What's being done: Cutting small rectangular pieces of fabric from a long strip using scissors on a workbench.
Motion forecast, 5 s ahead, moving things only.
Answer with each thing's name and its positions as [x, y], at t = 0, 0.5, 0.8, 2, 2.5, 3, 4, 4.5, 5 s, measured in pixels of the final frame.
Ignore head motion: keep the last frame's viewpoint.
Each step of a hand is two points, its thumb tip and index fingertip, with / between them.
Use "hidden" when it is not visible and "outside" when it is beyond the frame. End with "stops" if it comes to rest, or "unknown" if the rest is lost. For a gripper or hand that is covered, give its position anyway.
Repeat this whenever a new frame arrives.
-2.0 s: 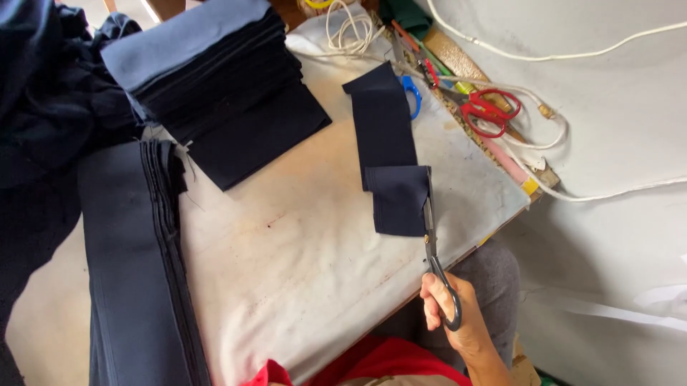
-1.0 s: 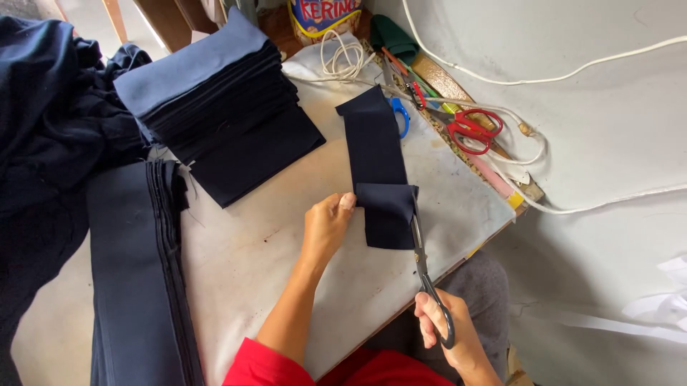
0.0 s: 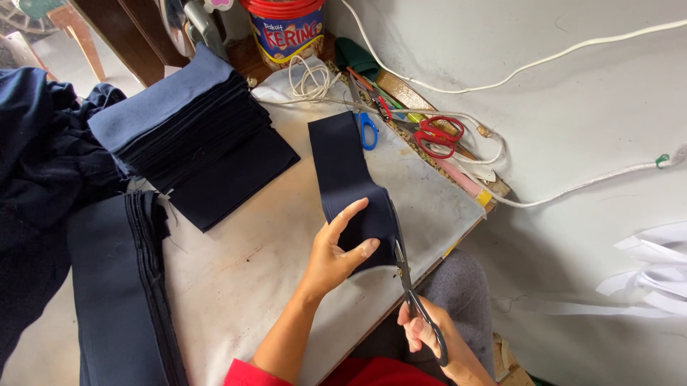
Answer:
short navy fabric strip: [352, 193] [352, 192] [351, 193] [356, 198] [368, 209] [364, 209] [375, 218] [366, 219] [359, 223]
left hand: [375, 242]/[365, 204] [374, 244]/[364, 199] [371, 239]/[361, 199] [362, 232]/[355, 200] [369, 254]/[358, 193] [367, 237]/[352, 192] [372, 256]/[364, 195] [361, 236]/[357, 202] [365, 236]/[347, 190]
right hand: [412, 320]/[402, 327] [405, 317]/[406, 330] [399, 316]/[408, 335] [397, 309]/[404, 325] [407, 307]/[401, 321] [399, 308]/[403, 329] [402, 302]/[402, 320] [399, 307]/[401, 327] [397, 314]/[398, 331]

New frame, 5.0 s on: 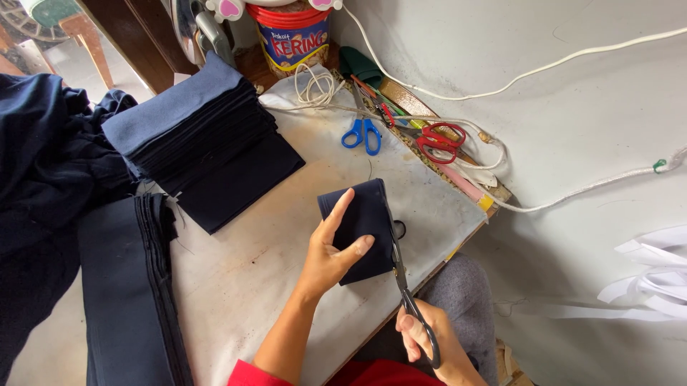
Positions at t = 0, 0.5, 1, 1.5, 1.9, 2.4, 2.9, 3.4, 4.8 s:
short navy fabric strip: [363, 225] [372, 228] [372, 241] [376, 236] [377, 245] [378, 241] [380, 245] [373, 239] [371, 238]
left hand: [369, 238]/[351, 193] [375, 246]/[362, 198] [360, 233]/[359, 206] [367, 253]/[366, 199] [369, 242]/[362, 202] [374, 256]/[368, 199] [370, 246]/[364, 203] [368, 253]/[358, 194] [361, 254]/[362, 200]
right hand: [400, 315]/[401, 333] [403, 312]/[402, 327] [396, 316]/[401, 333] [408, 314]/[402, 323] [400, 311]/[404, 332] [412, 309]/[402, 320] [400, 308]/[403, 328] [406, 301]/[397, 313] [404, 309]/[399, 320]

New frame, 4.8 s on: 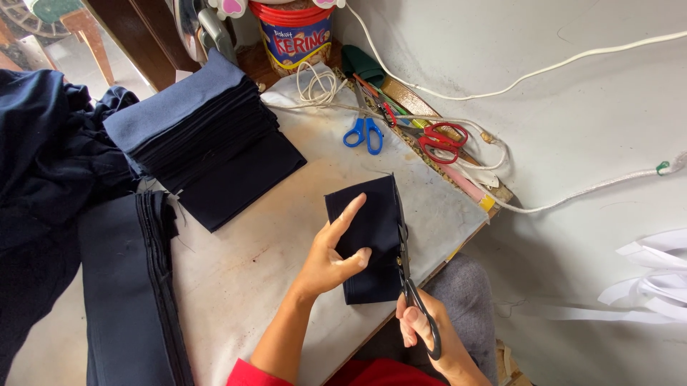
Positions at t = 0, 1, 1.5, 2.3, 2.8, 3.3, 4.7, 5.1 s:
large black tailor's scissors: [404, 266] [404, 266] [404, 266] [412, 269] [415, 266] [415, 265] [424, 167] [424, 167]
short navy fabric strip: [372, 237] [370, 236] [372, 237] [380, 242] [380, 244] [382, 244] [350, 221] [354, 236]
left hand: [362, 253]/[364, 198] [363, 251]/[352, 191] [364, 250]/[352, 191] [371, 257]/[365, 198] [371, 262]/[372, 201] [371, 263]/[373, 203] [336, 223]/[296, 174] [335, 221]/[312, 176]
right hand: [405, 309]/[399, 319] [397, 307]/[404, 322] [394, 307]/[403, 324] [402, 302]/[405, 322] [407, 301]/[403, 314] [405, 294]/[407, 315] [401, 268]/[398, 247] [390, 279]/[385, 276]

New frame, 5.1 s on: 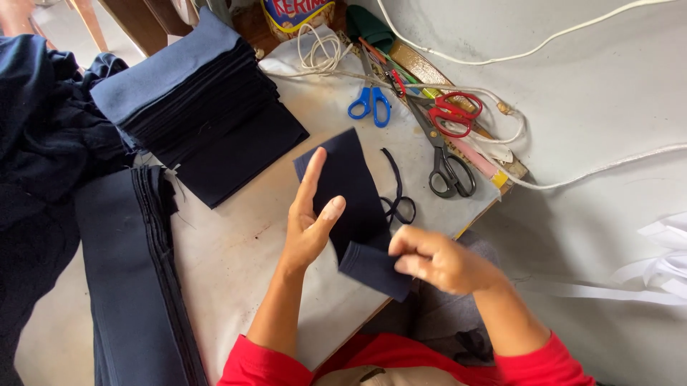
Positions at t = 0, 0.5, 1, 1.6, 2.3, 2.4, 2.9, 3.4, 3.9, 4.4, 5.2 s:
short navy fabric strip: [360, 214] [350, 203] [345, 202] [339, 196] [351, 222] [352, 223] [352, 228] [353, 227] [348, 231] [319, 212] [324, 208]
left hand: [340, 198]/[315, 151] [337, 184]/[325, 158] [329, 183]/[325, 160] [309, 187]/[293, 165] [336, 189]/[348, 174] [336, 190]/[348, 175] [345, 196]/[351, 178] [348, 204]/[355, 194] [325, 199]/[326, 189] [267, 176]/[268, 174] [268, 173]/[268, 170]
right hand: [396, 258]/[392, 255] [382, 216]/[379, 208] [350, 234]/[365, 221] [364, 230]/[364, 212] [364, 186]/[362, 183] [361, 184]/[363, 182] [359, 185]/[366, 186] [382, 201]/[390, 202] [364, 259]/[359, 249] [364, 223]/[374, 205] [399, 207]/[398, 193]

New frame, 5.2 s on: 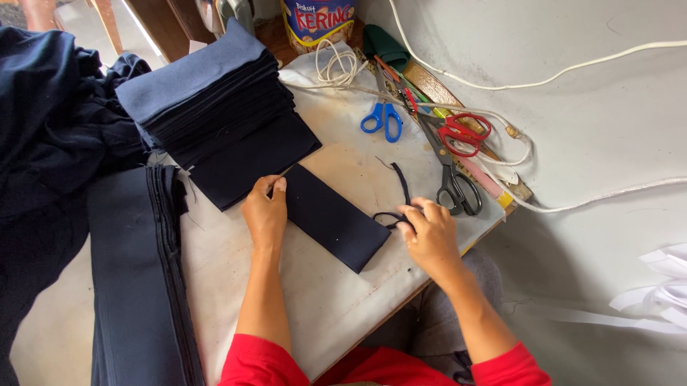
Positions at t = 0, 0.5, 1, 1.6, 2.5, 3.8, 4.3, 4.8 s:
large black tailor's scissors: [445, 159] [445, 159] [445, 159] [445, 159] [468, 229] [410, 251] [423, 231] [434, 169]
short navy fabric strip: [333, 219] [312, 207] [313, 208] [322, 210] [311, 204] [309, 203] [311, 202] [305, 204]
left hand: [281, 180]/[280, 177] [368, 219]/[366, 208] [381, 247]/[378, 227] [386, 241]/[376, 223] [373, 221]/[372, 218] [368, 235]/[371, 233] [371, 225]/[369, 226] [374, 231]/[362, 204]
right hand: [406, 222]/[406, 208] [391, 237]/[399, 235] [390, 244]/[390, 230] [404, 216]/[404, 211] [460, 250]/[465, 253] [414, 304]/[444, 281] [423, 270]/[452, 269] [389, 233]/[378, 200]

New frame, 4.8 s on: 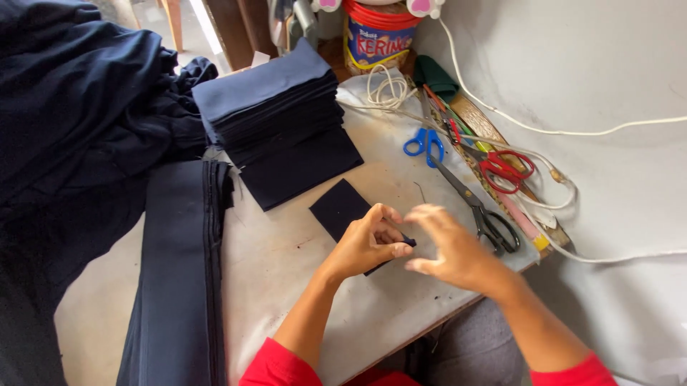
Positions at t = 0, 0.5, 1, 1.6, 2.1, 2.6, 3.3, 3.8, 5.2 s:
short navy fabric strip: [343, 214] [362, 197] [297, 168] [296, 171] [304, 170] [295, 189] [292, 183] [295, 169] [309, 177]
long navy fabric strip: [174, 273] [174, 273] [174, 273] [174, 273] [174, 273] [174, 273] [174, 273] [174, 273] [331, 326]
left hand: [407, 251]/[398, 223] [361, 233]/[359, 215] [258, 182]/[253, 176] [258, 185]/[259, 177] [296, 192]/[282, 166] [304, 181]/[298, 173] [242, 191]/[235, 171] [248, 190]/[261, 175] [360, 279]/[352, 251]
right hand: [419, 256]/[414, 221] [373, 161]/[378, 163] [347, 148]/[350, 127] [349, 157]/[349, 136] [328, 190]/[325, 140] [296, 238]/[315, 180] [346, 171]/[353, 162] [348, 157]/[338, 145] [362, 266]/[359, 256]

